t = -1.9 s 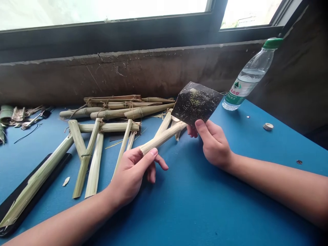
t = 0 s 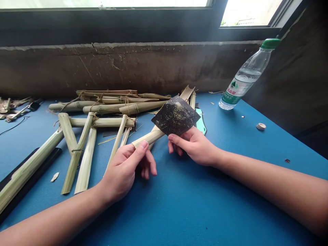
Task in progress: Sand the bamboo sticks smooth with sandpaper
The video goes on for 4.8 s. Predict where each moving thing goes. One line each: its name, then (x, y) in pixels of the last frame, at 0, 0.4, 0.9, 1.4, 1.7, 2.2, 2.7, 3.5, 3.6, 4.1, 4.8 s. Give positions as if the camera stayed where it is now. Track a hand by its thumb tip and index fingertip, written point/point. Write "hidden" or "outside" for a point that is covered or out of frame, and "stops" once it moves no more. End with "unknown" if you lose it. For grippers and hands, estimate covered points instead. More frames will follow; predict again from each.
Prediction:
sandpaper sheet: (176, 116) (188, 111) (169, 133) (164, 137) (167, 144) (168, 148) (169, 148) (170, 145) stops
pale split bamboo stick: (154, 135) (159, 135) (149, 141) (144, 146) (144, 148) (145, 149) (148, 150) (151, 152) (151, 153) (151, 153) (148, 140)
left hand: (152, 142)/(156, 170) (157, 147)/(157, 171) (155, 146)/(156, 166) (159, 149)/(157, 161) (159, 149)/(156, 163) (160, 151)/(158, 163) (162, 153)/(158, 169) (164, 158)/(163, 166) (163, 158)/(162, 166) (164, 158)/(163, 165) (157, 144)/(151, 170)
right hand: (166, 137)/(172, 149) (177, 126)/(187, 145) (174, 150)/(183, 152) (172, 144)/(171, 143) (173, 151)/(178, 154) (170, 152)/(179, 160) (168, 152)/(173, 153) (170, 156)/(165, 147) (170, 155)/(165, 146) (170, 156)/(164, 146) (170, 150)/(164, 145)

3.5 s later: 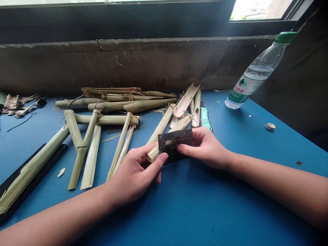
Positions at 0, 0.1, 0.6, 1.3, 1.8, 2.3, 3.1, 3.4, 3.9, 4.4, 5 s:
sandpaper sheet: (175, 144) (175, 144) (175, 145) (174, 143) (177, 150) (178, 153) (184, 128) (192, 118) (182, 128) (176, 123) (166, 137)
pale split bamboo stick: (156, 151) (156, 151) (156, 152) (153, 138) (157, 139) (159, 137) (158, 139) (163, 133) (163, 135) (161, 134) (147, 142)
left hand: (169, 156)/(168, 165) (169, 157)/(167, 165) (169, 157)/(168, 164) (162, 143)/(156, 169) (165, 146)/(161, 160) (163, 147)/(160, 159) (163, 146)/(154, 167) (159, 143)/(153, 168) (162, 144)/(155, 165) (157, 139)/(154, 171) (157, 140)/(154, 172)
right hand: (176, 155)/(171, 145) (176, 154)/(170, 145) (175, 155)/(169, 145) (176, 149)/(169, 144) (180, 157)/(172, 151) (181, 159)/(174, 155) (185, 130)/(179, 127) (194, 126)/(186, 114) (189, 131)/(175, 123) (186, 134)/(170, 124) (185, 146)/(163, 137)

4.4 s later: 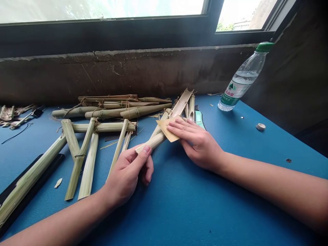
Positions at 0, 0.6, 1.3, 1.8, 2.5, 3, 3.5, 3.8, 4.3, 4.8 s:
sandpaper sheet: (171, 128) (162, 142) (172, 125) (161, 137) (170, 127) (167, 128) (162, 137) (165, 132) (164, 139) (164, 136)
pale split bamboo stick: (157, 139) (143, 148) (154, 137) (146, 145) (150, 138) (149, 137) (144, 138) (146, 136) (150, 142) (150, 140)
left hand: (153, 144)/(151, 176) (153, 145)/(151, 177) (134, 137)/(144, 177) (149, 143)/(153, 182) (145, 141)/(146, 180) (144, 138)/(140, 179) (138, 135)/(130, 170) (134, 135)/(131, 172) (142, 142)/(135, 189) (138, 141)/(134, 181)
right hand: (182, 138)/(165, 129) (181, 150)/(160, 142) (184, 137)/(168, 125) (178, 148)/(159, 136) (182, 140)/(167, 127) (181, 141)/(163, 128) (177, 148)/(160, 139) (179, 144)/(163, 135) (174, 155)/(156, 142) (173, 151)/(161, 136)

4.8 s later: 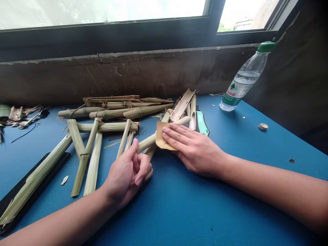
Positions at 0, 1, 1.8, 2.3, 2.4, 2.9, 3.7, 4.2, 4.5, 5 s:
sandpaper sheet: (166, 136) (173, 129) (166, 133) (166, 135) (163, 143) (169, 131) (164, 142) (166, 142) stops
pale split bamboo stick: (152, 139) (155, 136) (155, 142) (154, 145) (149, 153) (158, 141) (152, 151) stops
left hand: (140, 141)/(136, 179) (136, 139)/(137, 176) (160, 151)/(159, 181) (161, 153)/(161, 183) (164, 156)/(163, 180) (167, 159)/(162, 179) (169, 161)/(167, 172) (168, 163)/(162, 176) stops
right hand: (175, 151)/(162, 136) (180, 144)/(170, 128) (177, 150)/(162, 136) (178, 151)/(161, 134) (178, 156)/(158, 140) (179, 148)/(163, 132) (174, 169)/(160, 140) (172, 162)/(161, 136) (176, 155)/(162, 137) (177, 155)/(161, 137)

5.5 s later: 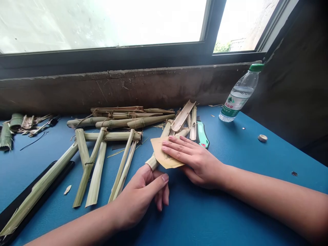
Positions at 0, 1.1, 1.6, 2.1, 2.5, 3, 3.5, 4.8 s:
sandpaper sheet: (167, 152) (166, 153) (170, 145) (171, 145) (168, 148) (168, 148) (165, 155) (166, 153)
left hand: (172, 173)/(168, 178) (171, 173)/(167, 183) (171, 173)/(166, 182) (171, 174)/(165, 186) (172, 175)/(165, 186) (172, 175)/(166, 186) (173, 175)/(169, 180) (174, 175)/(168, 182)
right hand: (181, 163)/(162, 149) (177, 170)/(162, 149) (181, 159)/(165, 143) (181, 157)/(166, 143) (181, 159)/(164, 145) (182, 160)/(164, 146) (182, 166)/(162, 152) (182, 164)/(162, 150)

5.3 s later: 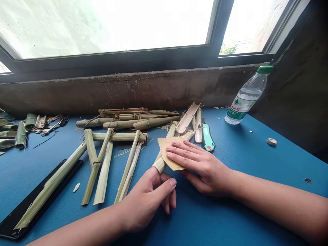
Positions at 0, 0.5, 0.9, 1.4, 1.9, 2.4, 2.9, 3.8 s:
right hand: (184, 171)/(167, 154) (189, 165)/(169, 151) (187, 167)/(169, 152) (189, 168)/(167, 156) (189, 163)/(169, 150) (188, 163)/(168, 150) (188, 164)/(169, 150) (189, 160)/(170, 147)

